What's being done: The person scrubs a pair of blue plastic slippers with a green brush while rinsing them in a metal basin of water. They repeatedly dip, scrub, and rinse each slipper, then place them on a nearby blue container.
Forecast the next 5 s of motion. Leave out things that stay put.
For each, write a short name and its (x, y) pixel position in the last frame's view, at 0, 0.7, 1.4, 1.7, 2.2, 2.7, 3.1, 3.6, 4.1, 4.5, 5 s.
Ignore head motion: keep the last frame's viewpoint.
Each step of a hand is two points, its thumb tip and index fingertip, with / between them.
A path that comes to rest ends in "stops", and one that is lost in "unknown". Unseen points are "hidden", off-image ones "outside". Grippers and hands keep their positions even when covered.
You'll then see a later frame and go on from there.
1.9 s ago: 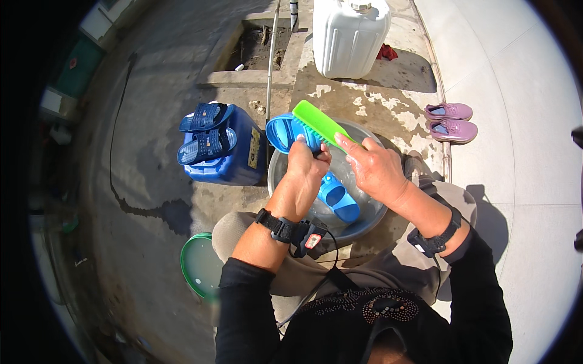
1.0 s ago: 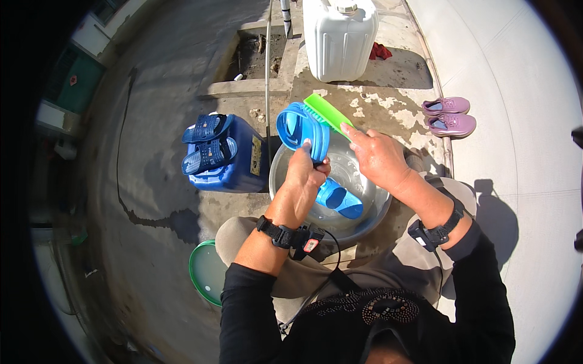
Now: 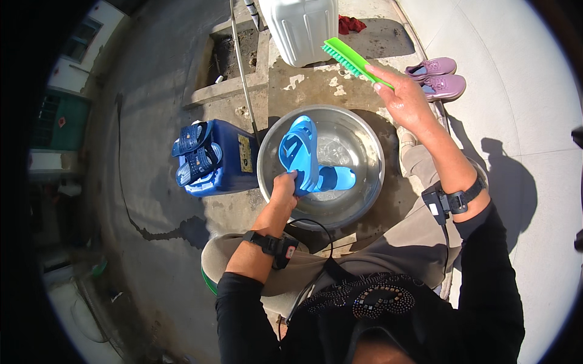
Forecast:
green scrub brush: (353, 61) (369, 70) (350, 75) (331, 78) (335, 75) (342, 73) (342, 76) (343, 83) (340, 82) (335, 88) (332, 92)
light blue plastic slipper: (301, 155) (326, 151) (337, 155) (338, 146) stops
light blue plastic slipper: (330, 179) (330, 179) (330, 179) (319, 197) (320, 181) (333, 144) (325, 164) (317, 173) (303, 174) (308, 175) (306, 169)
left hand: (293, 169)/(297, 169) (338, 179)/(327, 151) (339, 175)/(327, 152) (326, 197)/(299, 183) (302, 178)/(308, 159) (345, 158)/(334, 123) (332, 176)/(321, 145) (330, 182)/(316, 150) (312, 179)/(279, 172) (303, 180)/(284, 187) (314, 180)/(306, 188)
right hand: (376, 84)/(365, 64) (403, 104)/(391, 82) (396, 109)/(378, 85) (375, 109)/(359, 87) (376, 107)/(361, 84) (387, 108)/(370, 83) (388, 111)/(371, 85) (392, 117)/(372, 89) (385, 114)/(367, 89) (377, 115)/(361, 94) (379, 121)/(358, 98)

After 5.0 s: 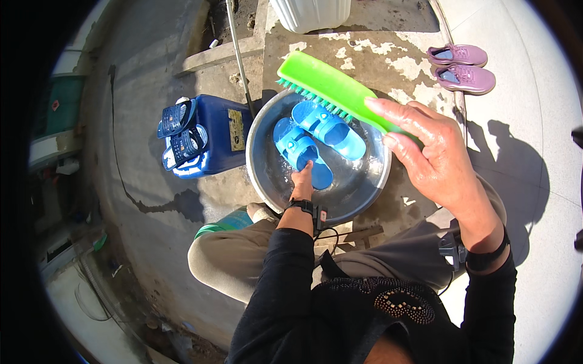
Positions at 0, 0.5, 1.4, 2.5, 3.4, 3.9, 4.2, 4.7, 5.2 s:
green scrub brush: (335, 89) (334, 88) (323, 92) (326, 108) (285, 140) (278, 143) (289, 172) (356, 107) (375, 98)
light blue plastic slipper: (302, 153) (304, 158) outside (195, 298) (182, 297) (185, 237) (182, 206) (290, 177) (339, 145)
left hand: (311, 160)/(303, 167) (301, 161)/(288, 164) (290, 160)/(294, 150) (279, 146)/(287, 141) (275, 151)/(256, 127) (247, 131)/(241, 118) (238, 130)/(230, 118) (277, 145)/(266, 129) (335, 178)/(318, 138)
right hand: (396, 138)/(372, 104) (388, 130)/(367, 97) (363, 123)/(348, 102) (376, 142)/(357, 117) (299, 163)/(293, 140) (305, 179)/(290, 144) (331, 201)/(308, 178) (395, 139)/(377, 106) (420, 147)/(407, 104)

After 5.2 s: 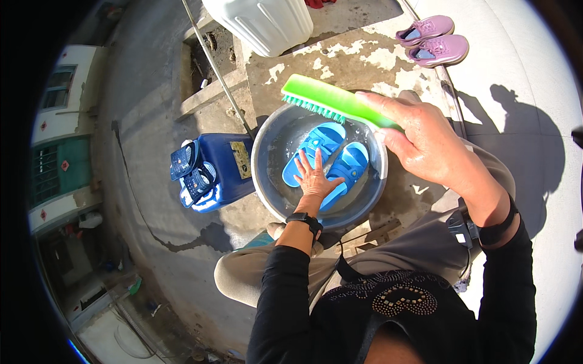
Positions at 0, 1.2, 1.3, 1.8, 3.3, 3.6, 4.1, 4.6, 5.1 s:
green scrub brush: (332, 101) (330, 112) (331, 112) (331, 116) (315, 106) (302, 115) (354, 65) (314, 96) (333, 71)
light blue plastic slipper: (344, 173) (344, 173) (344, 173) (347, 175) (302, 172) (308, 178) (307, 177) (302, 177) (292, 171)
light blue plastic slipper: (314, 152) (322, 163) (323, 163) (323, 204) stops
left hand: (341, 183)/(317, 150) (328, 183)/(318, 171) (331, 184)/(321, 172) (332, 175)/(323, 173) (299, 171)/(289, 152) (305, 175)/(292, 148) (302, 177)/(287, 150) (298, 178)/(284, 151) (287, 174)/(268, 151)
right hand: (389, 132)/(363, 96) (388, 140)/(358, 103) (389, 140)/(359, 102) (392, 146)/(361, 105) (363, 131)/(339, 105) (347, 133)/(322, 119) (392, 97)/(372, 73) (367, 112)/(343, 94) (379, 108)/(355, 84)

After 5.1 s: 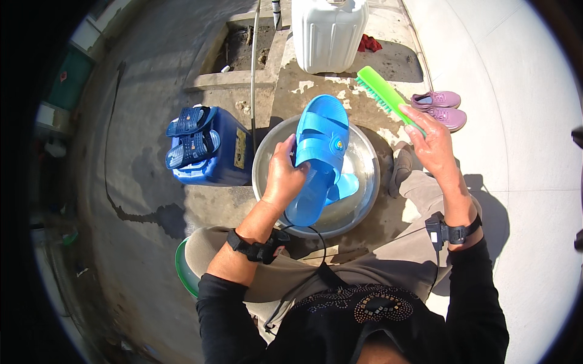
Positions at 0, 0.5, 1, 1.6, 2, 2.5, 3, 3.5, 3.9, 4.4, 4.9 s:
green scrub brush: (386, 96) (367, 118) (388, 103) (366, 95) (331, 93) (318, 109) (325, 94) (321, 98) (309, 120) (309, 120) (322, 96)
light blue plastic slipper: (317, 159) (308, 161) (315, 149) (350, 138) (321, 141) (303, 138) (311, 142) (306, 140) (297, 139) (298, 143) (302, 141)
left hand: (306, 163)/(297, 137) (302, 163)/(296, 137) (301, 161)/(295, 129) (315, 162)/(309, 150) (301, 120)/(326, 117) (291, 113)/(311, 109) (290, 112)/(312, 112) (286, 115)/(309, 112) (281, 115)/(304, 110) (281, 119)/(304, 114) (275, 118)/(304, 113)
right hand: (405, 133)/(398, 110) (396, 149)/(384, 128) (406, 145)/(407, 113) (371, 137)/(377, 106) (346, 128)/(350, 96) (346, 143)/(332, 123) (346, 134)/(335, 113) (343, 139)/(330, 118) (339, 147)/(322, 128) (339, 150)/(323, 130) (344, 141)/(329, 117)

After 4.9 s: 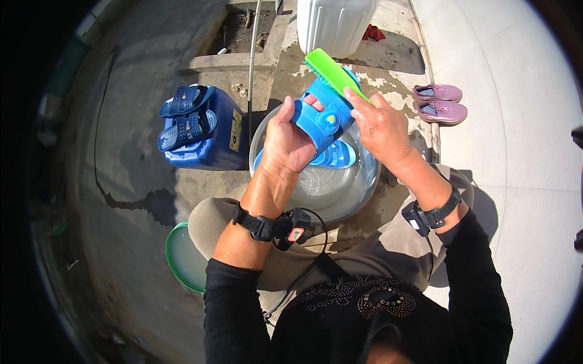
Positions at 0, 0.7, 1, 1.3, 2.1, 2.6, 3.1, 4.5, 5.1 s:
green scrub brush: (334, 76) (322, 90) (322, 89) (323, 86) (320, 103) (345, 63) (386, 79) (379, 61) (345, 97)
light blue plastic slipper: (317, 118) (309, 116) (303, 113) (298, 114) (280, 111) (313, 116) (297, 102) (317, 106) (292, 109)
left hand: (283, 96)/(312, 93) (280, 91)/(306, 88) (273, 89)/(301, 86) (274, 87)/(297, 83) (273, 83)/(290, 79) (280, 92)/(311, 87) (254, 91)/(286, 78) (275, 88)/(313, 81) (294, 91)/(309, 80)
right hand: (354, 123)/(342, 98) (352, 134)/(339, 109) (347, 137)/(336, 115) (351, 134)/(337, 108) (350, 138)/(332, 118) (371, 107)/(362, 82) (405, 124)/(394, 98) (398, 106)/(395, 79) (379, 137)/(369, 112)

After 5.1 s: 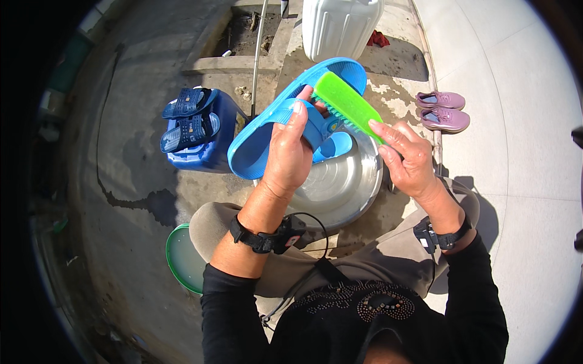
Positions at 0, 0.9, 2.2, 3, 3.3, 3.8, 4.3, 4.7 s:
green scrub brush: (349, 106) (340, 108) (352, 87) (363, 82) (335, 93) (352, 109) (410, 87) (409, 111)
light blue plastic slipper: (296, 116) (285, 124) (276, 121) (301, 118) (300, 127) (260, 121) (329, 176) (319, 167)
left hand: (298, 100)/(313, 87) (327, 129)/(320, 103) (321, 125)/(314, 100) (260, 98)/(284, 88) (262, 110)/(284, 102) (232, 106)/(246, 102) (327, 165)/(327, 165) (320, 162)/(320, 168)
right hand: (381, 146)/(372, 122) (386, 140)/(373, 115) (382, 131)/(372, 106) (376, 138)/(374, 110) (355, 140)/(352, 110) (368, 150)/(363, 123) (417, 140)/(424, 101) (425, 161)/(425, 122)

